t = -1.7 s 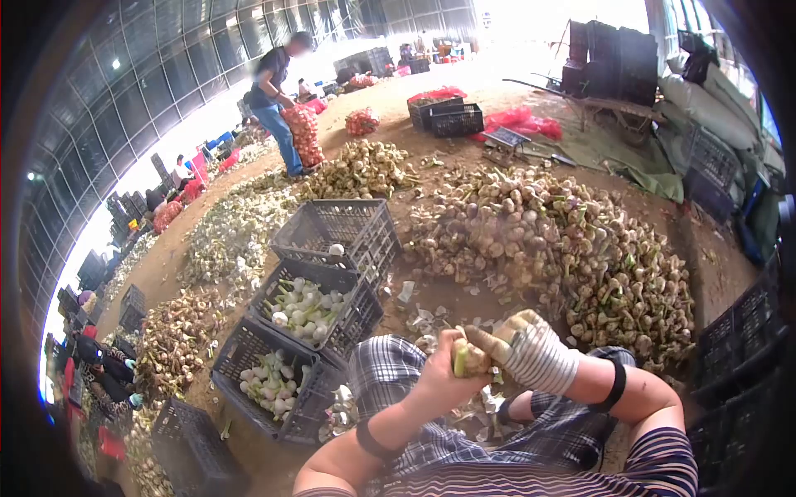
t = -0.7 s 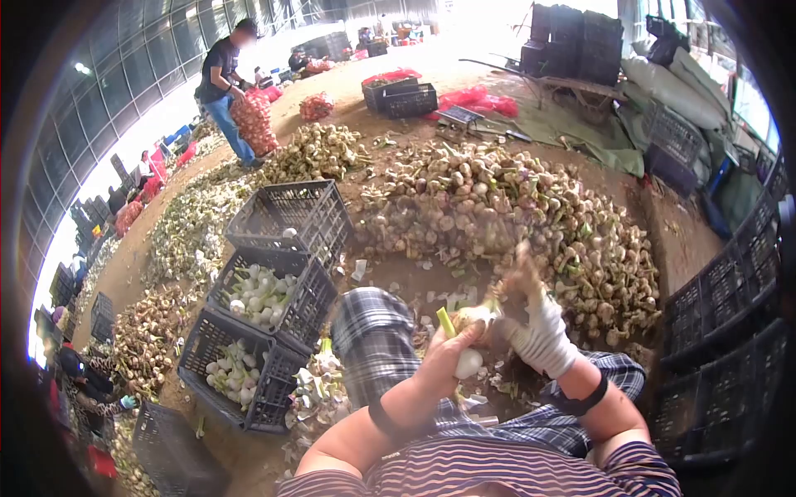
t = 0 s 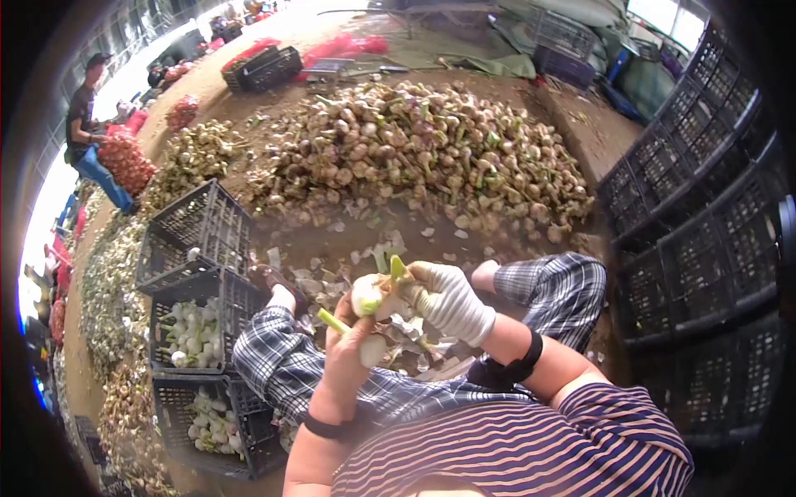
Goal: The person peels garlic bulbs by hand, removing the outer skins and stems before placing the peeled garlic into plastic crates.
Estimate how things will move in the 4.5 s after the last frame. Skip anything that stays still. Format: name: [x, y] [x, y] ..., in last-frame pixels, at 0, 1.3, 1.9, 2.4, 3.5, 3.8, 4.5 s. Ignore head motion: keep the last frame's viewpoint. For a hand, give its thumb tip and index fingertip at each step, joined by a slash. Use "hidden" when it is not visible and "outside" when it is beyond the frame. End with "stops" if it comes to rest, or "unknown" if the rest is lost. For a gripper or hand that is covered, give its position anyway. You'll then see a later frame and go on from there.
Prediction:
large garlic bulb: [371, 296] [325, 302] [302, 296] [170, 308] hidden hidden hidden
small peeled garlic bulb with green stem: [369, 349] [314, 327] [300, 326] [174, 358] hidden hidden hidden
loose garlic skins: [326, 283] [326, 283] [326, 283] [326, 283] [348, 296] [323, 323] [375, 339]
left hand: [379, 317]/[366, 286] [302, 303]/[300, 283] [266, 302]/[280, 285] [160, 352]/[161, 347] [249, 262]/[258, 248] [244, 265]/[252, 254] [271, 247]/[281, 235]
right hand: [398, 287]/[396, 284] [349, 247]/[351, 254] [300, 309]/[289, 275] [318, 268]/[312, 261] [366, 298]/[383, 283] [313, 294]/[315, 285] [369, 272]/[373, 270]

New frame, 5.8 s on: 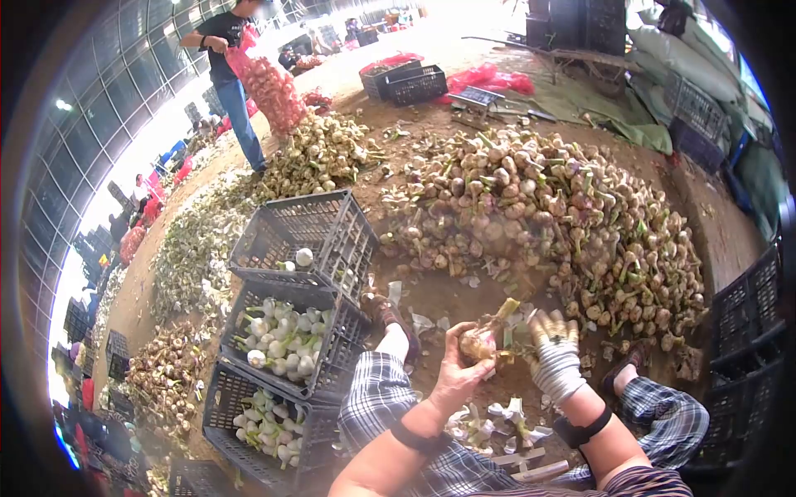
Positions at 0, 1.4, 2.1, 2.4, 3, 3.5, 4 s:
large garlic bulb with green stem: [479, 344] [495, 366] [490, 365] [493, 367] [497, 371] [492, 364] [450, 333]
left hand: [495, 361]/[477, 326] [501, 382]/[493, 347] [507, 383]/[493, 352] [505, 386]/[495, 351] [506, 393]/[501, 355] [492, 355]/[495, 355] [449, 331]/[440, 326]
right hand: [533, 344]/[536, 322] [511, 370]/[492, 339] [508, 366]/[490, 334] [510, 370]/[491, 337] [511, 379]/[489, 343] [515, 362]/[493, 334] [376, 238]/[344, 166]

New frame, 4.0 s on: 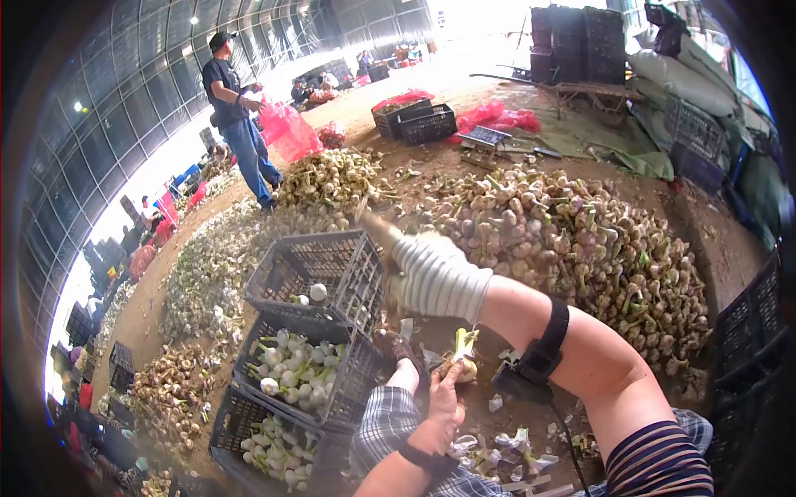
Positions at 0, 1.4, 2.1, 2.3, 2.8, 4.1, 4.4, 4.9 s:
large garlic bulb with green stem: [460, 367] [475, 372] [470, 392] [486, 377] [472, 400] [455, 372] [348, 347] hidden
left hand: [459, 365]/[451, 360] [482, 379]/[474, 354] [450, 368]/[489, 361] [472, 381]/[481, 357] [459, 380]/[486, 379] [426, 362]/[440, 359] [326, 364]/[342, 354] [355, 348]/[381, 337]
right hand: [398, 281]/[371, 217] [484, 360]/[477, 350] [497, 382]/[493, 374] [500, 389]/[494, 380] [530, 379]/[514, 363] [483, 387]/[469, 377] [502, 399]/[498, 394] [550, 356]/[562, 347]

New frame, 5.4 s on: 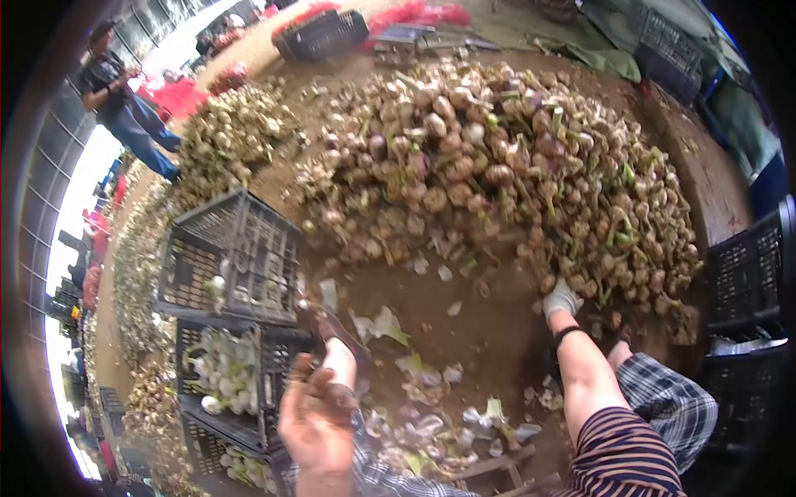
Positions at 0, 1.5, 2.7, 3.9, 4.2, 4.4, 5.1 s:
garlic bulb with long green stem: hidden outside [535, 494] outside outside outside outside
left hand: [287, 382]/[305, 358] outside outside/[531, 482] outside/[518, 486] outside/[542, 490] outside/[535, 492] outside/[520, 490]
right hand: [535, 300]/[556, 279] outside [580, 496]/[577, 462] [593, 468]/[638, 408] [575, 490]/[573, 473] outside/[562, 495] outside/[552, 483]

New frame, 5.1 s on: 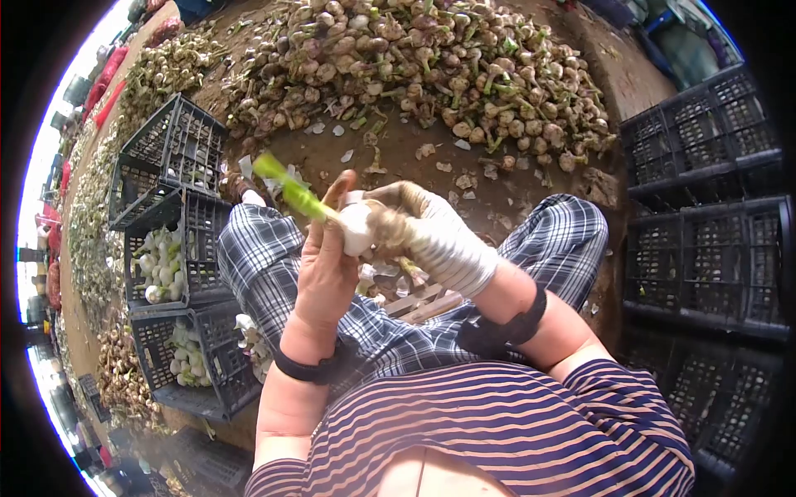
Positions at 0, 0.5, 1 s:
garlic bulb with long green stem: [356, 227] [343, 215] [329, 244]
left hand: [321, 217]/[338, 186] [310, 225]/[318, 196] [290, 260]/[291, 216]
right hand: [382, 203]/[378, 191] [391, 193]/[393, 159] [402, 187]/[388, 170]

